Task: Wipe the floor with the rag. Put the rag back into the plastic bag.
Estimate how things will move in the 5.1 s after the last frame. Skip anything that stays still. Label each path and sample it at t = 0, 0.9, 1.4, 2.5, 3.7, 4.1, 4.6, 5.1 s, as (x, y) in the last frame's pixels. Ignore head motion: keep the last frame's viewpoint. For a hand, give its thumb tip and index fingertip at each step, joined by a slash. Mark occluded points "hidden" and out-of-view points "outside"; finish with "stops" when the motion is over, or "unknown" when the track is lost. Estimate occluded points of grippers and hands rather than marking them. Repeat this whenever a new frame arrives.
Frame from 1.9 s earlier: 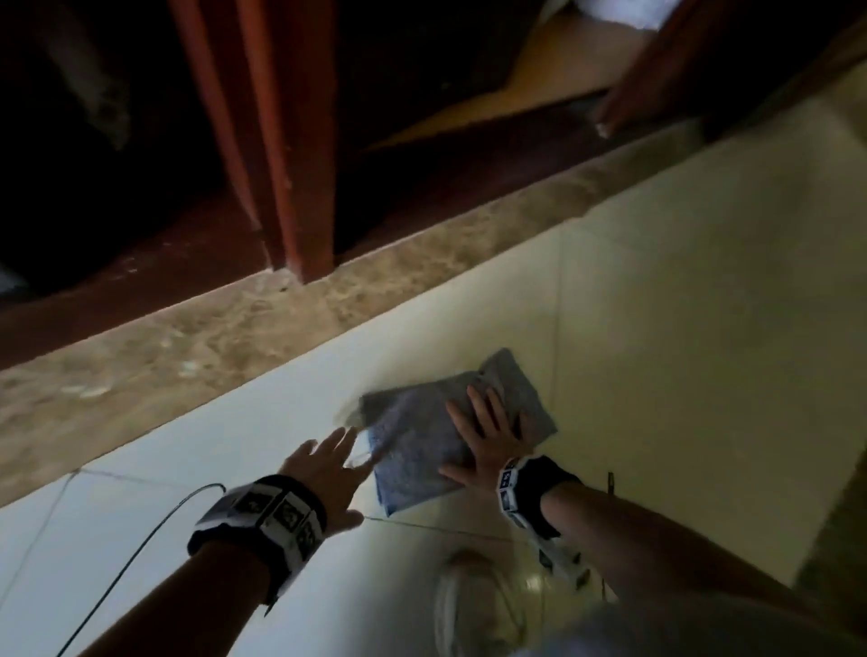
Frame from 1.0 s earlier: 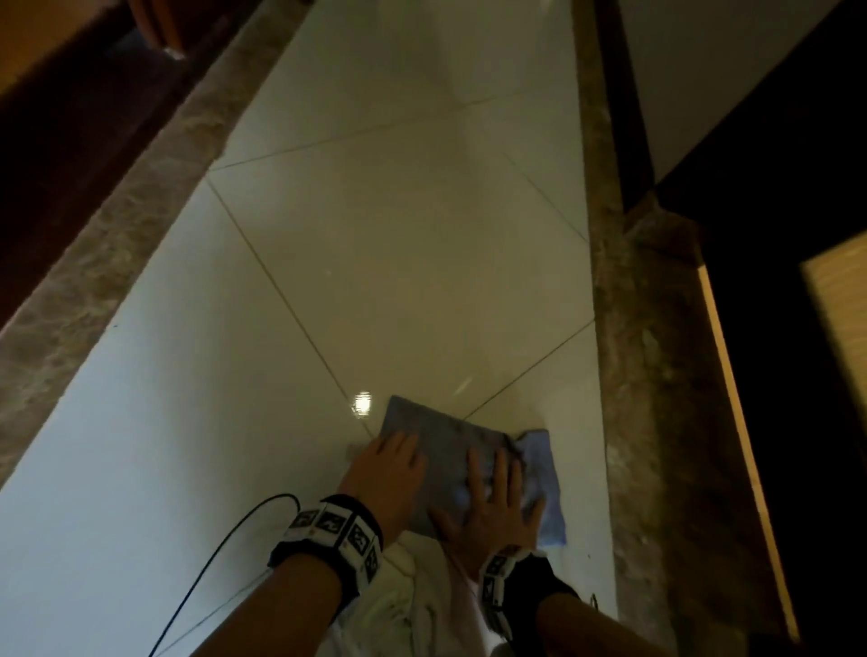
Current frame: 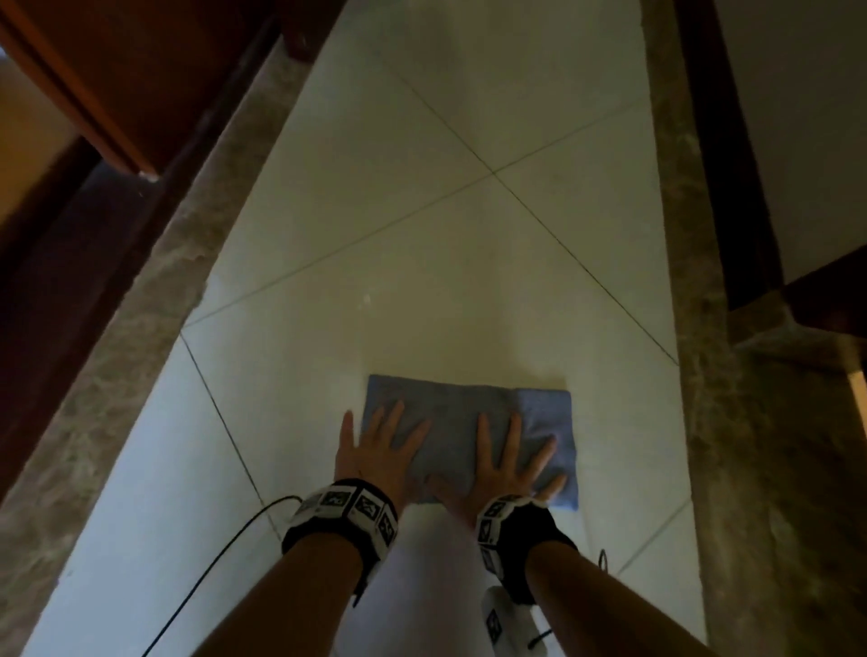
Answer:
grey-blue rag: (469, 440) (532, 196) (559, 105) outside outside hidden hidden hidden
left hand: (430, 484)/(426, 414) (498, 214)/(509, 185) (527, 116)/(530, 104) outside outside unknown
right hand: (428, 460)/(486, 415) (502, 198)/(555, 192) (535, 99)/(567, 103) outside outside outside unknown

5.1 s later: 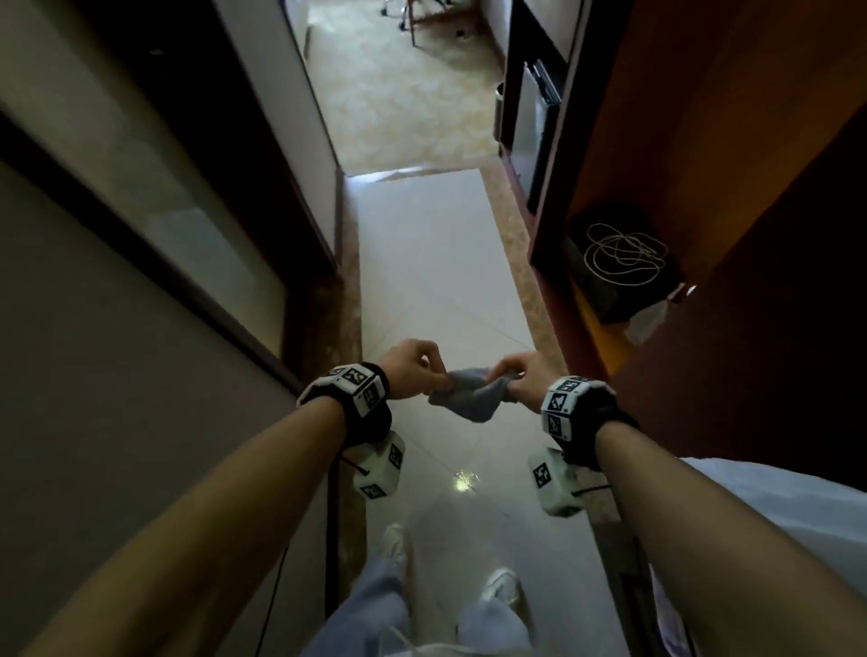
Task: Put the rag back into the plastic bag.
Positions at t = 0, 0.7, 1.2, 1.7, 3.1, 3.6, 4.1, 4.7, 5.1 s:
grey-blue rag: (473, 393) (364, 592) outside outside hidden hidden hidden hidden outside
white printed plastic bag: (772, 528) (772, 528) (772, 528) (772, 528) (772, 528) (772, 528) (772, 528) (772, 528) (799, 618)
left hand: (449, 386)/(440, 378) (377, 478)/(377, 468) (436, 641)/(429, 611) outside unknown
right hand: (509, 397)/(484, 390) (430, 495)/(432, 492) (518, 643)/(507, 650) outside outside outside unknown

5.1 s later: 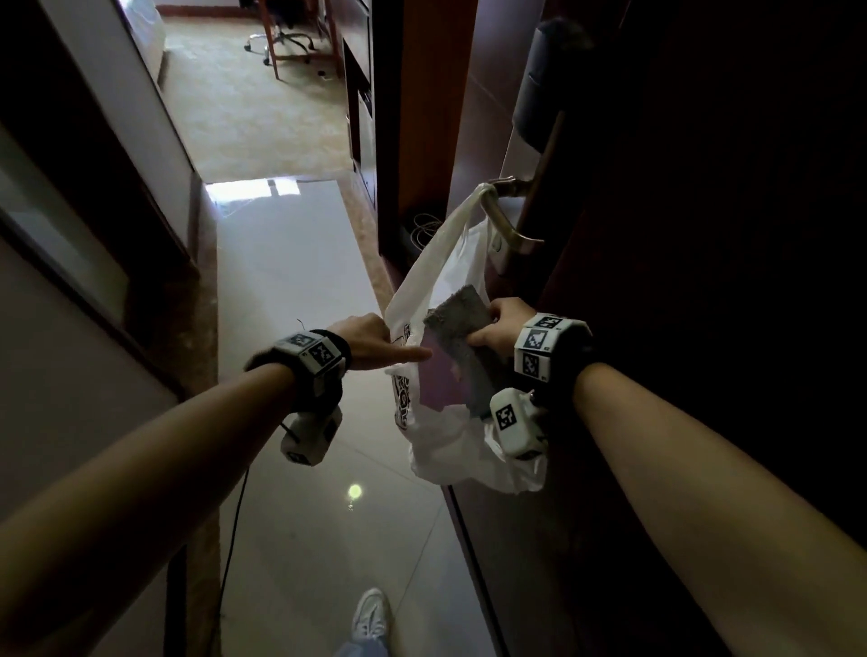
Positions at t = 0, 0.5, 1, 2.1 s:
grey-blue rag: (467, 343) (451, 319) (437, 372) (434, 379)
left hand: (434, 352)/(380, 365) (401, 392)/(389, 399) (404, 400)/(400, 403) (409, 388)/(397, 391)
right hand: (465, 344)/(474, 325) (454, 322)/(461, 313) (443, 374)/(446, 367) (460, 367)/(450, 367)

